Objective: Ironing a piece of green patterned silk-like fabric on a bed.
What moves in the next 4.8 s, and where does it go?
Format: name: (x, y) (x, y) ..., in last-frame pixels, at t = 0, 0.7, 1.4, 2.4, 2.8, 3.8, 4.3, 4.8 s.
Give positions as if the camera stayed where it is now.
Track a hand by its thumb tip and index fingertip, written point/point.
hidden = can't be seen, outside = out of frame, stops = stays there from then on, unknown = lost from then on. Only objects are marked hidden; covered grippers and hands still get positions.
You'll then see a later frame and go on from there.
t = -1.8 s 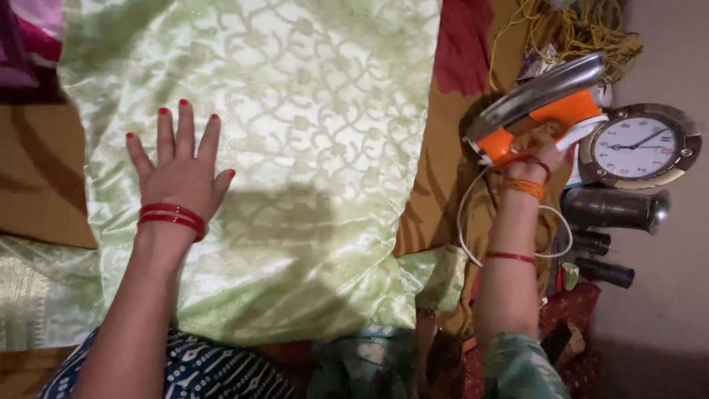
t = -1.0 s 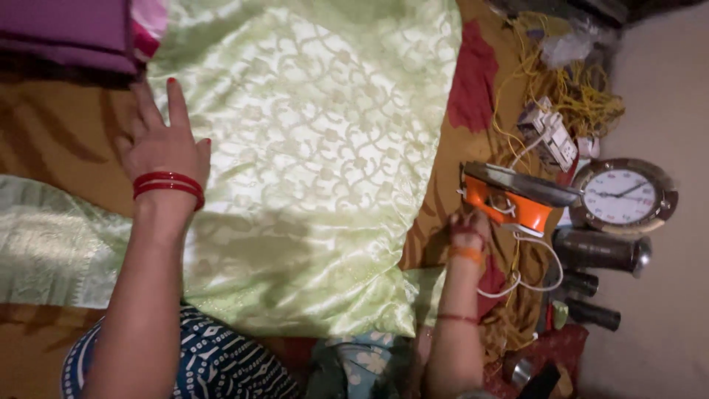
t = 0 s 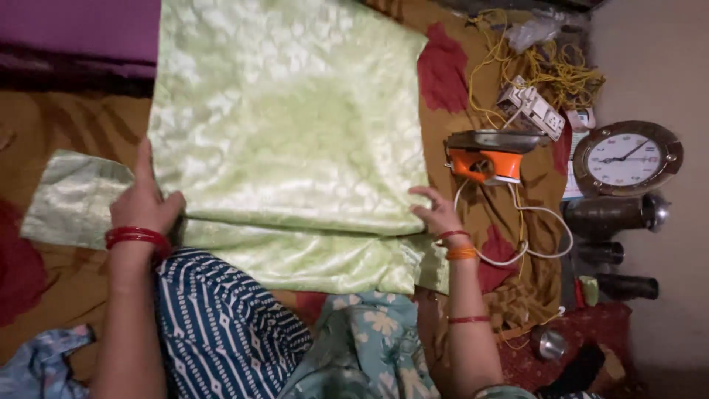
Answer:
light green patterned silk garment: (290, 139) (287, 153) (259, 131) (266, 117) (261, 122) (258, 124) (265, 120) (260, 132)
left hand: (181, 201)/(139, 141) (160, 233)/(140, 206) (274, 163)/(269, 134) (234, 79)/(217, 65) (234, 78)/(215, 64) (234, 76)/(215, 64) (231, 74)/(212, 64) (228, 71)/(209, 62)
right hand: (411, 206)/(411, 189) (387, 247)/(388, 240) (292, 195)/(293, 170) (330, 105)/(328, 78) (360, 65)/(395, 52) (349, 91)/(355, 78) (393, 80)/(410, 59) (340, 99)/(357, 76)

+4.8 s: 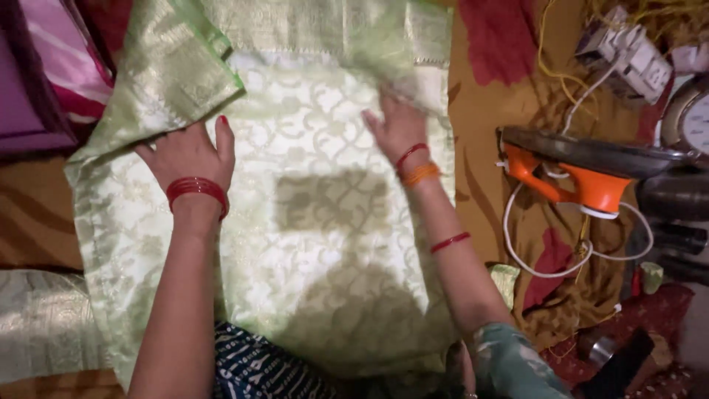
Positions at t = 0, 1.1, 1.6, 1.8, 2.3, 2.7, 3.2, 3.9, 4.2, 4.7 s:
orange and white clothes iron: (580, 170) (580, 170) (556, 159) (564, 143) (425, 228) (433, 259) (417, 182) (417, 159) (423, 141) (416, 113)
light green patterned silk garment: (271, 183) (273, 201) (276, 207) stops
left hand: (219, 117)/(192, 105) (225, 126)/(190, 108) (274, 192)/(245, 160) (276, 192)/(248, 158) (273, 192)/(245, 159) (273, 191)/(242, 161) (323, 212)/(308, 159) (321, 219)/(313, 163) (329, 219)/(314, 161) (321, 219)/(312, 162)
right hand: (364, 114)/(383, 77) (395, 194)/(411, 160) (533, 174)/(560, 168) (556, 140)/(562, 135) (411, 179)/(419, 188) (414, 198)/(426, 191) (413, 142)/(435, 146) (432, 123)/(450, 128) (433, 109)/(455, 114) (432, 76)/(455, 70)

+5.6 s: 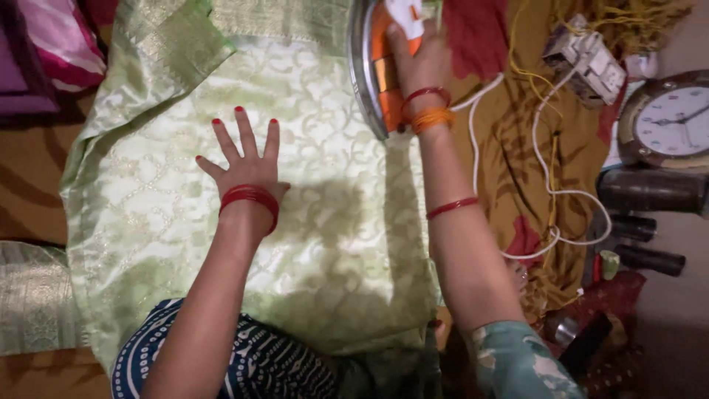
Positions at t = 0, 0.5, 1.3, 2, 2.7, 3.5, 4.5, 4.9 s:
orange and white clothes iron: (382, 61) (356, 126) (319, 121) (300, 59) (318, 146) (335, 188) (371, 220) (373, 155)
light green patterned silk garment: (255, 172) (255, 172) (255, 172) (255, 172) (255, 172) (255, 172) (255, 172) (272, 162)
left hand: (288, 187)/(273, 121) (265, 193)/(241, 129) (265, 184)/(242, 126) (273, 190)/(263, 132) (278, 185)/(257, 127) (359, 195)/(311, 162) (378, 207)/(352, 182) (380, 141)/(360, 113)
right hand: (392, 27)/(414, 28) (358, 114)/(387, 110) (323, 109)/(349, 97) (294, 14)/(327, 16) (319, 139)/(348, 135) (367, 198)/(370, 197) (386, 254)/(402, 241) (384, 248)/(389, 248)

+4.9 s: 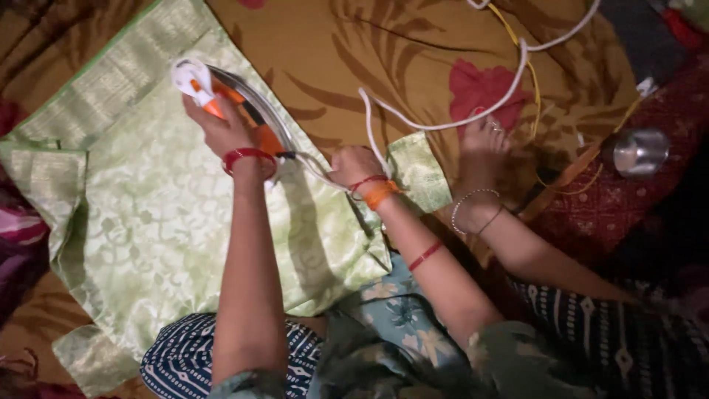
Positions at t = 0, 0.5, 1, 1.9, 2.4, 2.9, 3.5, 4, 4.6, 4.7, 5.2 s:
orange and white clothes iron: (233, 111) (277, 154) (241, 110) (272, 94) (279, 133) (264, 99) (282, 142) (252, 104) (272, 114) (272, 89) (246, 52)
light green patterned silk garment: (194, 177) (200, 180) (201, 174) (214, 177) (202, 174) (212, 184) (202, 218) stops
left hand: (218, 97)/(180, 92) (261, 143)/(227, 140) (225, 92)/(192, 91) (256, 74)/(221, 68) (265, 120)/(228, 114) (249, 85)/(214, 81) (222, 194)/(203, 183) (210, 214)/(178, 199) (213, 207)/(164, 180) (215, 209)/(166, 178) (222, 215)/(173, 180)
right hand: (329, 176)/(336, 171) (334, 168)/(339, 169) (333, 158)/(340, 168) (346, 152)/(345, 162) (337, 153)/(340, 162) (346, 156)/(348, 166) (257, 126)/(272, 101) (233, 85)/(242, 47) (250, 101)/(280, 75) (250, 73)/(285, 51) (210, 21)/outside

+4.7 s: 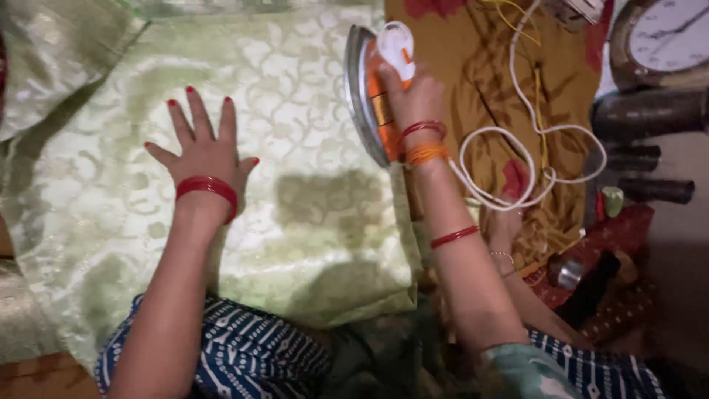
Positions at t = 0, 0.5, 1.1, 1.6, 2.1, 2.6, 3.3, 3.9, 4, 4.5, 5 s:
orange and white clothes iron: (379, 92) (382, 52) (340, 88) (317, 87) (285, 89) (262, 116) (204, 71) (171, 186) (160, 174) (160, 207) (141, 202)
light green patterned silk garment: (211, 155) (211, 155) (211, 155) (211, 155) (211, 155) (211, 155) (211, 155) (192, 184) (188, 185) (191, 205) (151, 211)
left hand: (256, 160)/(225, 99) (256, 170)/(228, 105) (258, 170)/(229, 105) (253, 175)/(227, 110) (240, 163)/(203, 106) (151, 152)/(123, 93) (159, 149)/(115, 104) (47, 151)/(22, 104) (40, 149)/(17, 107) (48, 149)/(24, 111) (60, 130)/(29, 112)
right hand: (379, 70)/(408, 73) (384, 11)/(411, 9) (337, 64)/(366, 57) (314, 60)/(344, 49) (277, 69)/(311, 54) (258, 100)/(283, 82) (165, 25)/outside (156, 200)/(176, 160) (144, 180)/(172, 145) (148, 223)/(147, 167) (113, 214)/(126, 164)

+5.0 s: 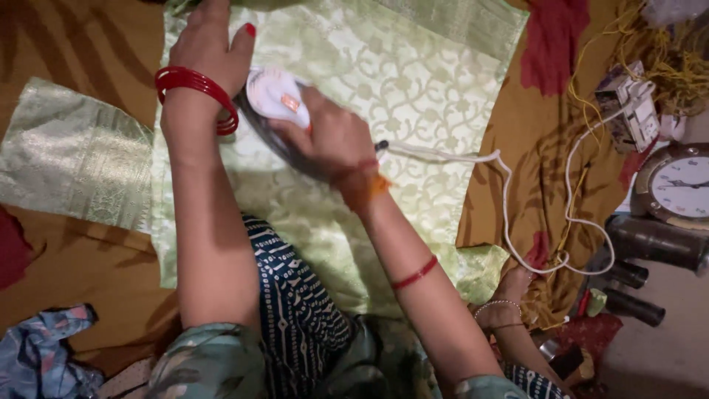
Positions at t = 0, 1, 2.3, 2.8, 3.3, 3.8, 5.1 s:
orange and white clothes iron: (290, 124) (321, 124) (397, 65) (407, 170) (459, 80) (451, 150) (468, 166)
left hand: (241, 26)/outside (262, 52)/(254, 19) (335, 120)/(331, 49) (336, 129)/(334, 57) (360, 151)/(375, 86) (356, 154)/(371, 92) (356, 151)/(370, 90)
right hand: (268, 123)/(294, 85) (311, 121)/(341, 110) (399, 36)/(429, 40) (408, 166)/(433, 168) (469, 58)/(498, 58) (457, 141)/(482, 141) (480, 150)/(498, 154)

